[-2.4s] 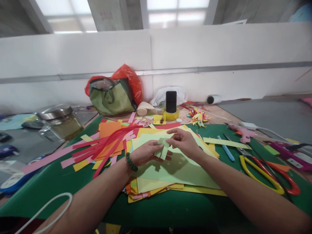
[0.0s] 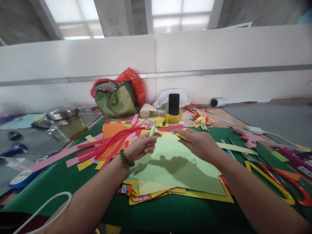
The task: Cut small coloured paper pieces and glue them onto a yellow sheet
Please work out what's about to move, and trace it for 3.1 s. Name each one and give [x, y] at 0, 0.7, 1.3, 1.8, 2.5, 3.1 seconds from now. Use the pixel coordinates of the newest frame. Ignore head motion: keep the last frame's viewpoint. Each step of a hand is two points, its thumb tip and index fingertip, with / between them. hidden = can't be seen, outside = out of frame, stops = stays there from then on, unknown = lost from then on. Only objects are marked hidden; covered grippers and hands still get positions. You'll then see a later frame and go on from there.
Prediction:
light green paper strip: [152, 132] [154, 133] [160, 137] [148, 133] [156, 147] [157, 146]
yellow utility knife: [183, 137] [183, 138] [178, 141] [186, 139] [188, 149] [188, 148]
left hand: [160, 137]/[160, 137] [161, 139]/[157, 141] [167, 140]/[170, 148] [156, 133]/[152, 139] [155, 147]/[155, 150] [156, 150]/[156, 139]
right hand: [181, 139]/[175, 133] [190, 138]/[176, 132] [179, 143]/[173, 133] [183, 142]/[185, 140] [186, 152]/[190, 150] [186, 151]/[190, 150]

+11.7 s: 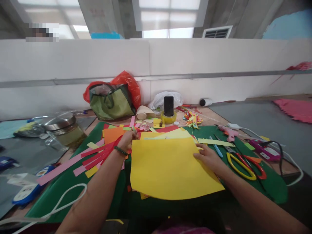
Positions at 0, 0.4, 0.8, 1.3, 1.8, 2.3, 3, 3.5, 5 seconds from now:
light green paper strip: [135, 131] hidden hidden hidden hidden [155, 145] [150, 150] stops
yellow utility knife: [183, 149] [183, 149] [183, 149] [211, 143] [218, 146] stops
large yellow paper sheet: [168, 166] [167, 170] [166, 165] [168, 160] [171, 160] stops
red paper strip: hidden hidden hidden hidden hidden hidden hidden [153, 138] [160, 148]
right hand: [195, 152]/[194, 145] [193, 147]/[190, 141] [198, 153]/[190, 147] [208, 154]/[206, 142] [187, 171]/[183, 152] [159, 142]/[155, 134] [152, 139]/[152, 137] [157, 146]/[146, 147] [161, 134]/[162, 137]

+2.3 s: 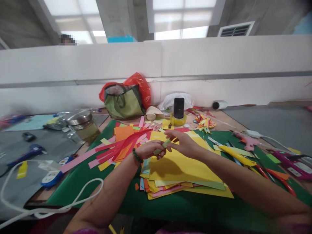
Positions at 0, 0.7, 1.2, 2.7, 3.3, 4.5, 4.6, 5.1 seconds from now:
light green paper strip: [164, 146] [157, 149] stops
red paper strip: hidden hidden [162, 139] [169, 149] [170, 150] [179, 134] [178, 134] [176, 129]
left hand: [166, 149]/[169, 151] [130, 131]/[131, 132] [165, 130]/[167, 130] [177, 138]/[176, 146] [177, 138]/[177, 146] [180, 143]/[177, 150] [179, 143]/[176, 150] [170, 134]/[167, 138]
right hand: [168, 143]/[165, 135] [161, 139]/[160, 138] [167, 147]/[156, 148] [171, 135]/[171, 138] [172, 135]/[171, 137] [184, 123]/[185, 125] [185, 122]/[186, 124] [186, 120]/[189, 123]

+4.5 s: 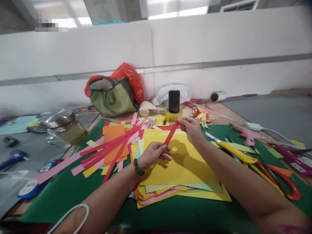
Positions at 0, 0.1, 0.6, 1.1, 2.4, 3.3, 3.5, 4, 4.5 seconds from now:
yellow utility knife: [232, 150] [232, 150] [232, 150] [232, 150] [230, 144] [198, 155] [210, 151] [212, 155] [214, 159]
red paper strip: [171, 133] [171, 133] [168, 127] [166, 126] [163, 145] [169, 156] [168, 155] [166, 152] [165, 151]
left hand: [172, 144]/[170, 151] [171, 143]/[169, 150] [161, 134]/[158, 138] [156, 131]/[152, 136] [174, 148]/[168, 150] [178, 150]/[175, 160] [177, 151]/[174, 160] [174, 146]/[175, 151] [171, 144]/[171, 151]
right hand: [177, 120]/[179, 122] [178, 119]/[180, 121] [180, 116]/[183, 120] [178, 118]/[181, 120] [228, 147]/[231, 148] [198, 158]/[198, 151] [209, 155]/[209, 146] [188, 147]/[188, 147] [171, 140]/[172, 143]

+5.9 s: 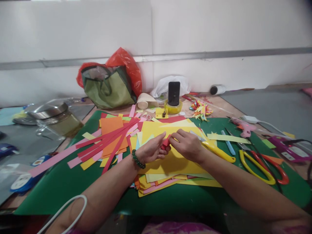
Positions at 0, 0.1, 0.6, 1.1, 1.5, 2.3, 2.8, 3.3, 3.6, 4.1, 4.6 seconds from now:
red paper strip: [165, 143] [166, 143] [167, 143] [167, 135] [171, 138] [171, 147] [170, 150] [167, 133] [166, 132] [175, 144] [175, 145]
left hand: [169, 132]/[167, 145] [169, 137]/[166, 145] [171, 144]/[166, 146] [168, 141]/[167, 138] [171, 145]/[173, 143] [172, 135]/[178, 151] [177, 143]/[176, 152] [173, 135]/[171, 127] [169, 131]/[169, 129] [180, 144]/[179, 147] [178, 140]/[178, 147]
right hand: [172, 139]/[173, 143] [172, 139]/[173, 143] [170, 141]/[173, 145] [178, 133]/[173, 126] [175, 137]/[171, 132] [175, 140]/[173, 134] [174, 141]/[172, 135] [173, 133]/[174, 129] [170, 133]/[170, 134] [172, 137]/[172, 137] [173, 137]/[175, 137]

